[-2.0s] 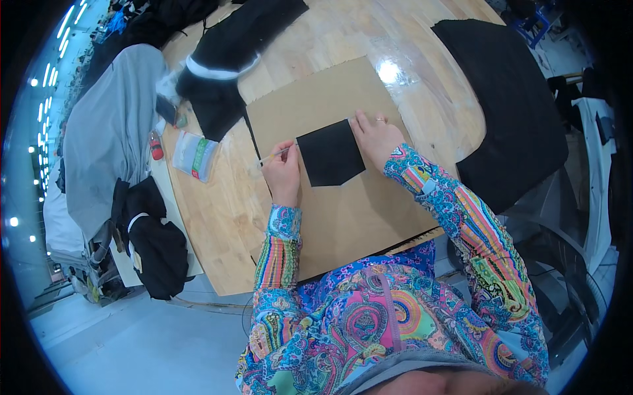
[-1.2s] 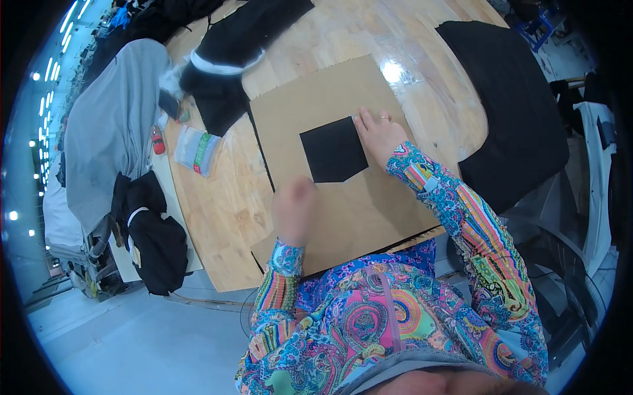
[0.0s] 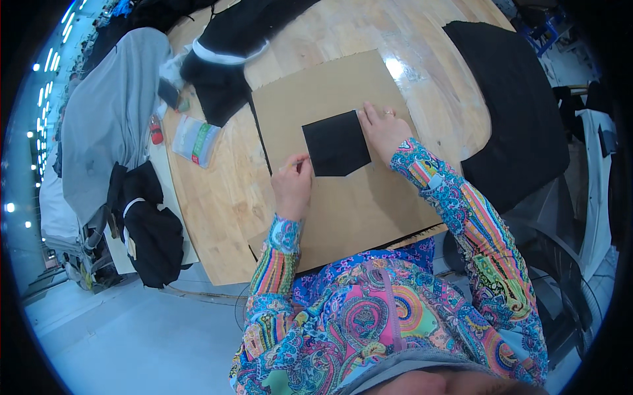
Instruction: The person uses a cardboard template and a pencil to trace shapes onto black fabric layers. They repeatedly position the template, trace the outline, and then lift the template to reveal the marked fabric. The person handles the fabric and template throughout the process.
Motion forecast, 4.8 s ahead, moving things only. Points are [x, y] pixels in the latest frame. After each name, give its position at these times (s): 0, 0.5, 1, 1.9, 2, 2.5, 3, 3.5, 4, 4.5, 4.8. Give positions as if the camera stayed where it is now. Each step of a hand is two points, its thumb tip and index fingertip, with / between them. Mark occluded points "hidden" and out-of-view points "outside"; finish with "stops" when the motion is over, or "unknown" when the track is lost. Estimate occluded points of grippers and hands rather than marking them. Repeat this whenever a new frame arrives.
thin marking pen: [299, 166] [302, 183] [303, 164] [303, 185] [297, 181] [302, 189] [288, 181] [299, 154] [302, 146] stops
left hand: [307, 159]/[306, 157] [311, 177]/[310, 174] [309, 152]/[306, 142] [317, 172]/[311, 170] [313, 169]/[307, 167] [318, 177]/[313, 174] [306, 169]/[299, 165] [309, 146]/[300, 138] [315, 157]/[303, 134] [312, 165]/[306, 137] [312, 167]/[308, 134]

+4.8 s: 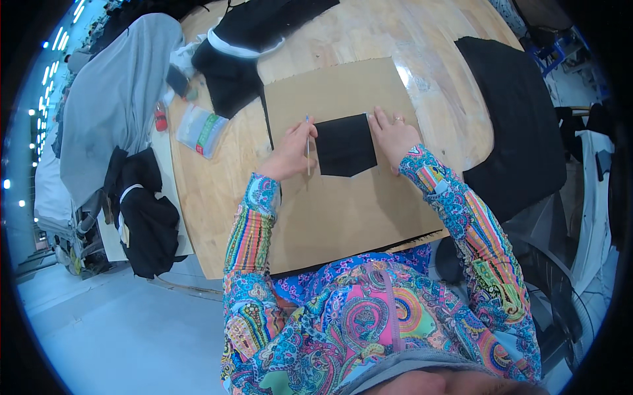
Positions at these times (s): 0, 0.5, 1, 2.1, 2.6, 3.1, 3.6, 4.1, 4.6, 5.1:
thin marking pen: [309, 146] [311, 148] [314, 149] [279, 177] [278, 176] [279, 176] [303, 160] [299, 158] [314, 178] [320, 179]
left hand: [316, 167]/[315, 134] [316, 166]/[318, 131] [318, 168]/[318, 142] [284, 169]/[271, 169] [283, 171]/[272, 170] [284, 171]/[274, 169] [308, 156]/[305, 149] [310, 150]/[313, 146] [338, 180]/[336, 177] [340, 181]/[340, 179]
right hand: [390, 141]/[374, 116] [393, 147]/[373, 115] [390, 141]/[374, 116] [400, 169]/[388, 129] [401, 170]/[388, 129] [394, 172]/[385, 130] [392, 176]/[377, 130] stops

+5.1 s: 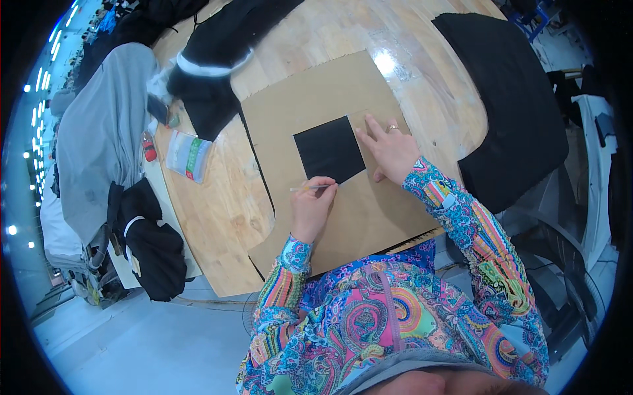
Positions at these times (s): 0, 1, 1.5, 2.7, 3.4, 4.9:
thin marking pen: [312, 188] [313, 188] [345, 184] [317, 199] [324, 130] [318, 126]
left hand: [332, 187]/[331, 184] [333, 181]/[333, 179] [357, 177]/[357, 172] [332, 191]/[332, 188] [337, 124]/[336, 121] [335, 121]/[334, 120]

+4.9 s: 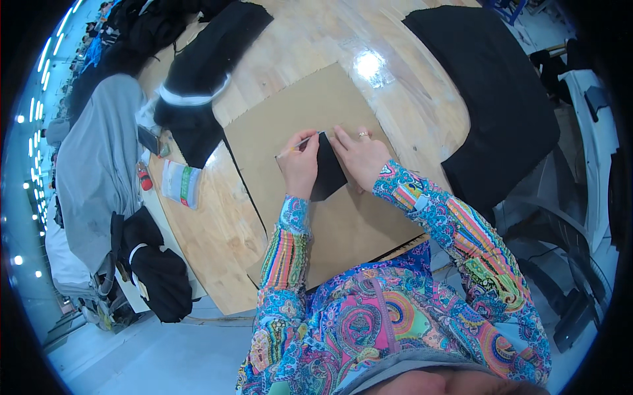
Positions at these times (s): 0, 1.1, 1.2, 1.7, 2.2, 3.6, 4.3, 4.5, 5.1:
thin marking pen: [299, 144] [256, 238] [258, 234] [224, 279] [181, 285] [265, 221] stops
cardboard template with pocket cutout: [321, 189] [323, 187] [323, 189] [259, 206] [182, 236] [206, 231] stops
single black fabric panel: [329, 176] [329, 176] [329, 176] [329, 176] [327, 178] [330, 162] outside [541, 38] [492, 103]
left hand: [315, 137]/[314, 136] [257, 223]/[259, 221] [259, 220]/[262, 220] [232, 266]/[224, 273] [181, 275]/[174, 279] [295, 259]/[294, 252] [410, 40]/[404, 22] [502, 118]/[523, 106] [459, 166]/[446, 145]
right hand: [363, 179]/[336, 136] [365, 179]/[369, 129] [372, 172]/[386, 125] [400, 160]/[401, 131] [407, 187]/[414, 161] [412, 190]/[412, 177] unknown

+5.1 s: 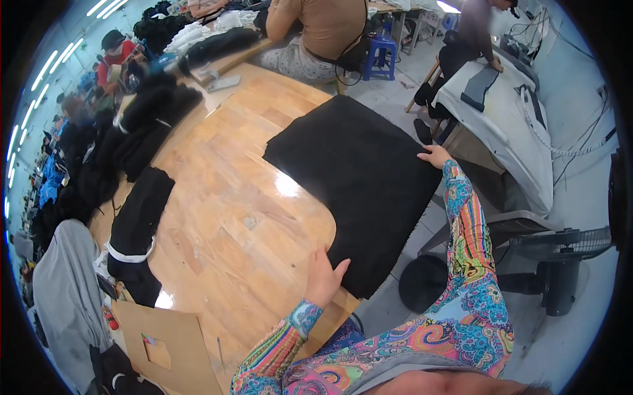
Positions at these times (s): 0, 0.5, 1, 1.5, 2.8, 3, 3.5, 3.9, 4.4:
thin marking pen: [221, 353] [221, 353] [242, 352] [248, 370] hidden hidden [166, 369] stops
stack of black fabric panels: [371, 188] [340, 198] [284, 248] [280, 260] [272, 258] [271, 255] [283, 241] [285, 242] [260, 258]
left hand: [346, 260]/[329, 248] [296, 272]/[289, 262] [243, 358]/[237, 352] [238, 360]/[234, 353] [234, 349]/[232, 341] [169, 347]/[167, 343] [231, 323]/[222, 318] [247, 317]/[241, 307] [229, 312]/[222, 303]
right hand: [417, 155]/[422, 147] [401, 185]/[409, 177] [342, 260]/[344, 242] [286, 303]/[282, 299] [286, 308]/[287, 306] [287, 315]/[288, 313] [295, 259]/[296, 233] [287, 264]/[286, 235] [250, 276]/[254, 269]

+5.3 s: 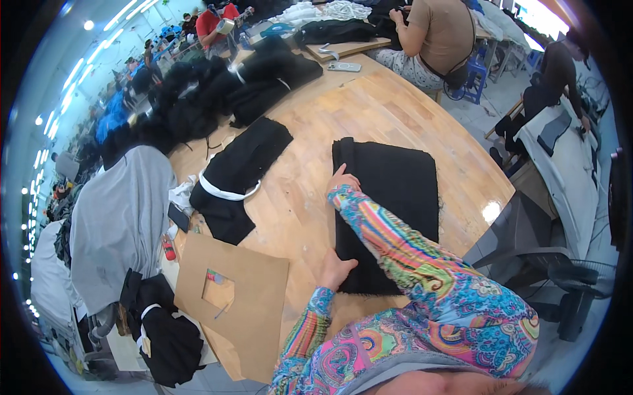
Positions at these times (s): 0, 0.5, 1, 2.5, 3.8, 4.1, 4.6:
stack of black fabric panels: [386, 209] [375, 215] [388, 221] [353, 115] stops
white fabric tie strip: [226, 195] [226, 195] [226, 195] [226, 195] [330, 189] stops
left hand: [356, 262]/[343, 251] [351, 255]/[343, 237] [392, 276]/[389, 254] [317, 251]/[307, 242] [282, 288]/[277, 283] [278, 296]/[272, 293] [279, 296]/[274, 293]
right hand: [336, 187]/[347, 165] [362, 169]/[367, 157] [419, 191]/[424, 181] [283, 174]/[275, 160] [358, 202]/[353, 197] [267, 196]/[270, 201] [235, 195]/[244, 198]

